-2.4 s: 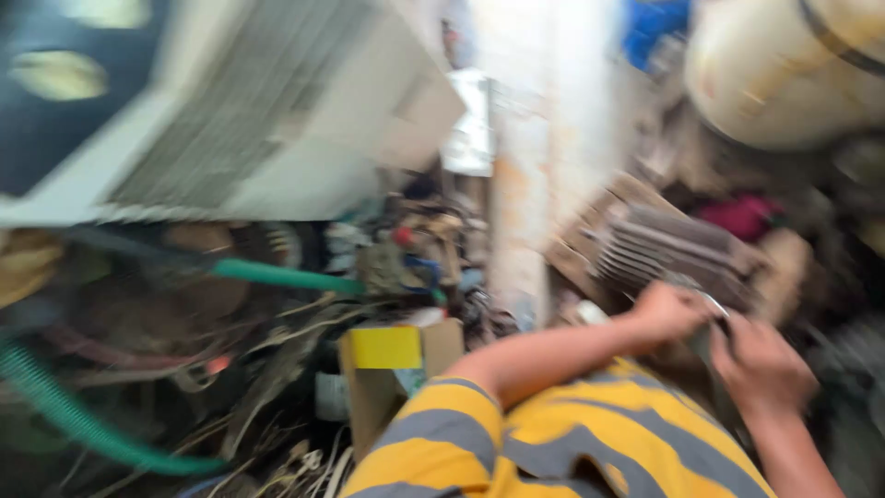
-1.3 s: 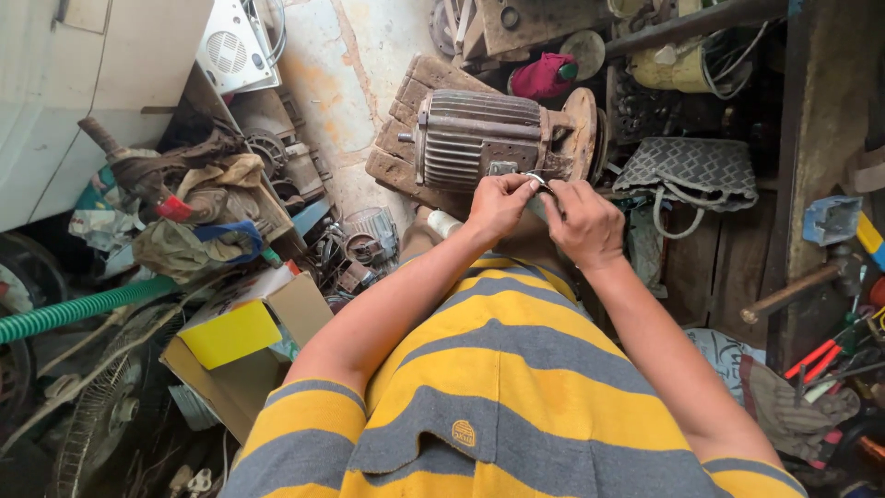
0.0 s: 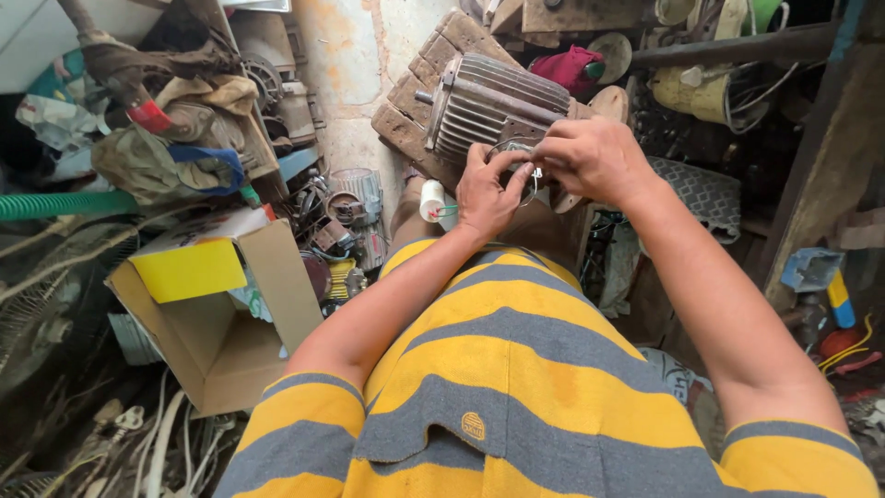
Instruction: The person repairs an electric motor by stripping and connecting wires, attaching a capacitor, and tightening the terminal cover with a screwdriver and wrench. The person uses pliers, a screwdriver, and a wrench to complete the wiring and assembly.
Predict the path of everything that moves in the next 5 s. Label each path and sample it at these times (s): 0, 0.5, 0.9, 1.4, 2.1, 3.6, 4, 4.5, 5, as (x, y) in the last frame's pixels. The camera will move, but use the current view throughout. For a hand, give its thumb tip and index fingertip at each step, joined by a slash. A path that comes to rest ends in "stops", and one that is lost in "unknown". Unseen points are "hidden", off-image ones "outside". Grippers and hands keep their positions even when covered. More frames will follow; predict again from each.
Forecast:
white cylindrical capacitor: (431, 201) (448, 206) (460, 202) (454, 204) (446, 207) hidden hidden (413, 202) (429, 199)
white motor lead wires: (534, 177) (546, 176) (549, 176) (530, 174) (529, 181) (501, 176) (500, 168) (494, 169) (506, 170)
left hand: (531, 169)/(526, 158) (535, 162)/(527, 153) (538, 158)/(531, 152) (519, 170)/(498, 157) (521, 166)/(513, 162) (491, 175)/(492, 162) (491, 170)/(491, 157) (490, 171)/(488, 153) (505, 170)/(512, 158)
right hand: (543, 166)/(540, 154) (538, 153)/(542, 139) (543, 147)/(548, 133) (538, 150)/(544, 146) (529, 155)/(533, 150) (507, 177)/(520, 153) (512, 169)/(517, 149) (502, 169)/(507, 138) (519, 174)/(525, 158)

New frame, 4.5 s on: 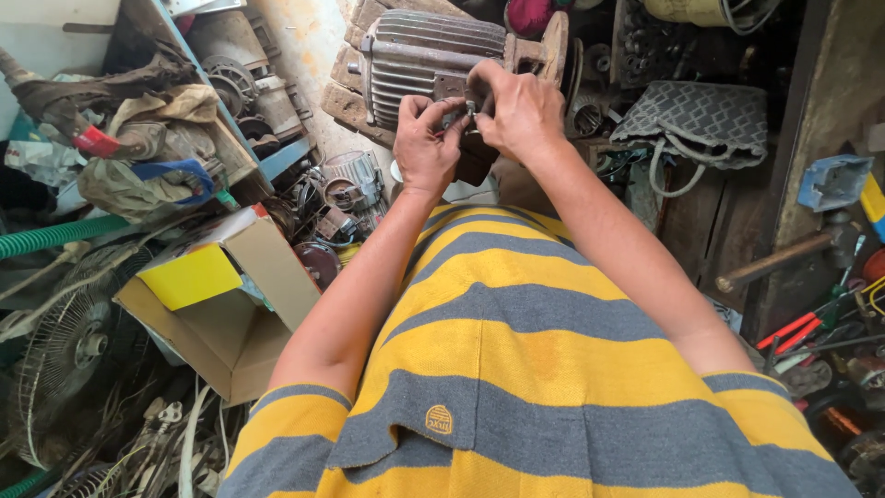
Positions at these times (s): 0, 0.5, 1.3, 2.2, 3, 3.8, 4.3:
white cylindrical capacitor: (397, 170) (414, 163) (422, 168) (442, 175) (442, 175) (447, 174) (435, 166)
white motor lead wires: (470, 116) (484, 116) (508, 118) (526, 113) (529, 114) (528, 111) hidden
left hand: (466, 120)/(459, 100) (483, 116)/(487, 100) (496, 107)/(482, 89) (528, 85)/(481, 70) (530, 87)/(494, 85) (524, 98)/(501, 84) (508, 93)/(491, 77)
right hand: (479, 115)/(478, 78) (498, 117)/(501, 97) (519, 126)/(511, 109) (509, 98)/(509, 81) (515, 111)/(485, 99) (510, 106)/(487, 96) (512, 94)/(503, 82)

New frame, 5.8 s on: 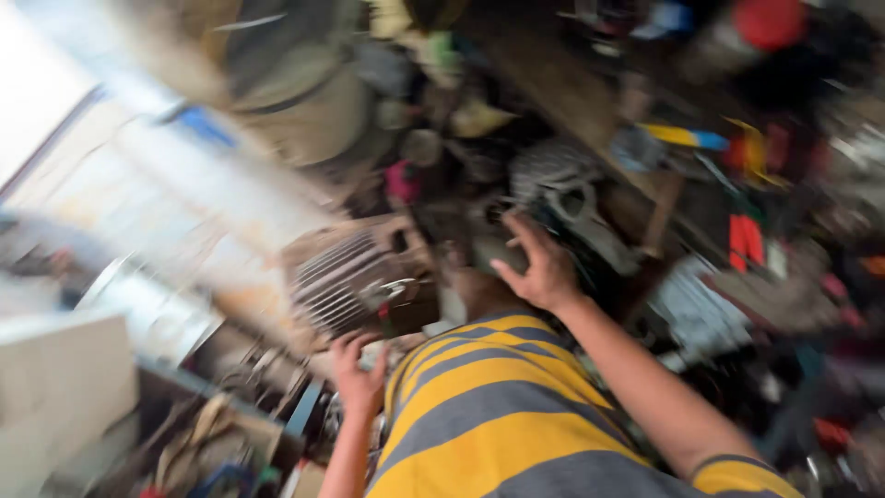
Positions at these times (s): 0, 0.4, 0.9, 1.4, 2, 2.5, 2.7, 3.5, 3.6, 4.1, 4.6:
red-handled pliers: (744, 232) (744, 232) (753, 215) (693, 197) (441, 256) (469, 186) (470, 200) (468, 255) (461, 260) (468, 259) (445, 255)
left hand: (386, 347)/(374, 337) (349, 343)/(335, 338) (312, 294)/(302, 293) (366, 267)/(368, 253) (398, 268)/(405, 256) outside outside (155, 326)/(120, 325) (295, 286)/(276, 274) (371, 247)/(357, 242) (384, 252)/(386, 241)
right hand: (497, 264)/(506, 226) (631, 259)/(639, 259) (739, 219)/(750, 223) (689, 185)/(687, 172) (484, 245)/(465, 244) (472, 220)/(454, 211) (470, 223)/(457, 214) (481, 259)/(473, 244) (484, 265)/(478, 251) (483, 262)/(477, 248) (475, 255)/(468, 247)

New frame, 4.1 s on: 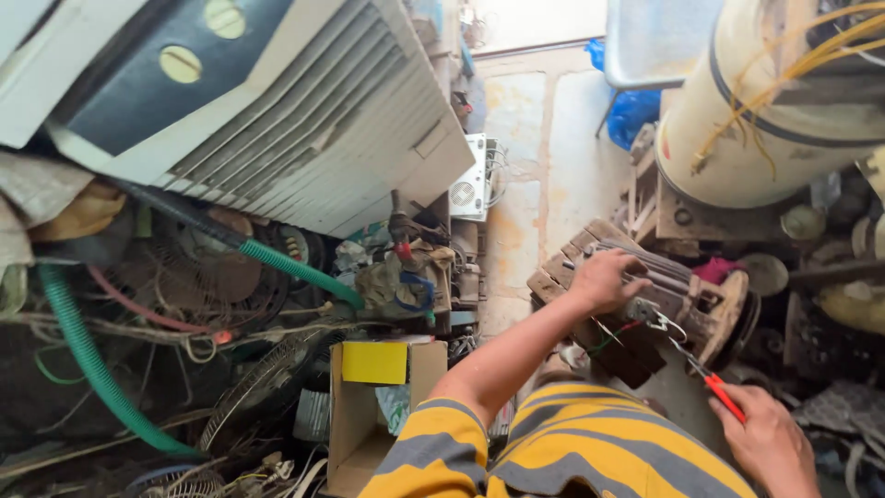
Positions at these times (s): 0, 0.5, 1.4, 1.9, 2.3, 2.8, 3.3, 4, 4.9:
red-handled pliers: (711, 380) (707, 352) (705, 331) (701, 314) (730, 294) (642, 285) (649, 295) (790, 374) (806, 434)
left hand: (648, 285)/(641, 272) (651, 299)/(662, 295) (654, 311)/(669, 308) (663, 304)/(682, 300) (671, 297)/(671, 291) (633, 289)/(641, 289) (634, 300)/(640, 303) (450, 166)/(417, 135) (448, 192)/(418, 159)
right hand: (716, 400)/(722, 386) (725, 385)/(727, 373) (736, 359)/(720, 338) (724, 320)/(707, 307) (707, 312)/(717, 298) (644, 295)/(652, 280) (648, 303)/(656, 292) (768, 392)/(769, 394) (752, 473)/(734, 474)

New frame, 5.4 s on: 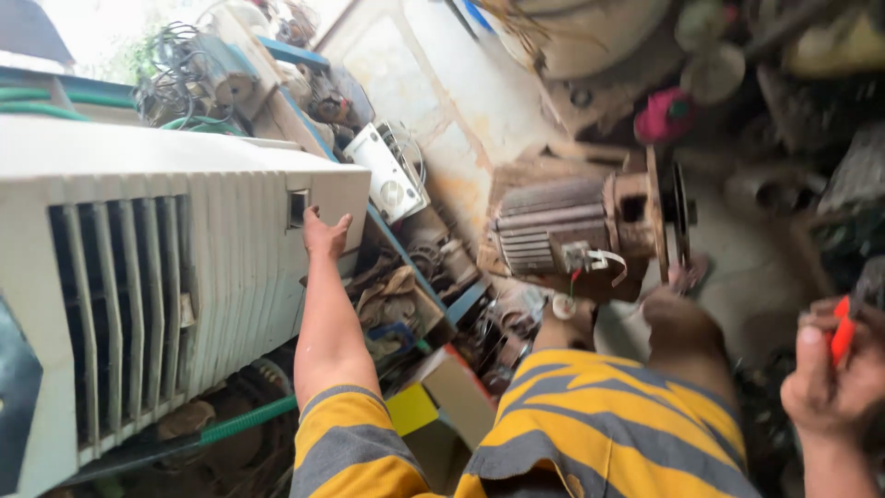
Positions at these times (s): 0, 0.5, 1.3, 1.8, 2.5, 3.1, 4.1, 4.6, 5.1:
red-handled pliers: (843, 325) (834, 254) (817, 128) (827, 197) outside outside outside stops
left hand: (352, 211)/(313, 199) (239, 206)/(215, 201) outside (19, 292)/outside (589, 293)/(583, 277) (677, 358)/(662, 343) (665, 381)/(647, 370) (572, 339)/(555, 332) (592, 270)/(576, 258)
right hand: (813, 335)/(809, 334) (746, 196)/(743, 202) (731, 166)/(711, 168) (762, 209)/(758, 195) outside outside outside outside (619, 247)/(609, 237)

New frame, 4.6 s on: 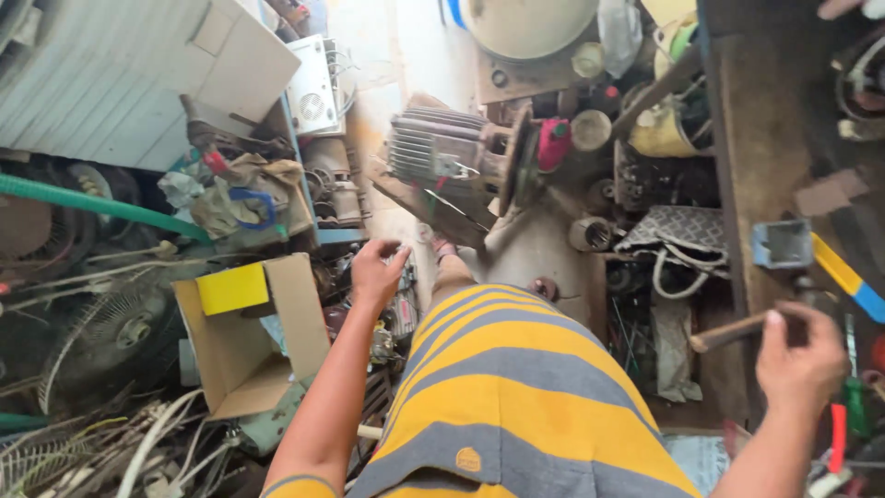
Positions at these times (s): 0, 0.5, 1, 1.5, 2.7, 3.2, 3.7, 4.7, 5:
left hand: (410, 248)/(399, 242) (447, 201)/(439, 191) (452, 180)/(447, 169) (439, 195)/(421, 179) (440, 218)/(430, 228) (443, 204)/(428, 210) (430, 196)/(415, 200) (451, 195)/(447, 194) (454, 198)/(449, 199)
right hand: (763, 314)/(770, 312) (470, 173)/(466, 163) (469, 169)/(470, 162) (469, 175)/(463, 163) (448, 163)/(452, 149) (814, 346)/(829, 356) (824, 351)/(830, 354) (450, 165)/(454, 159) (450, 164)/(455, 159)

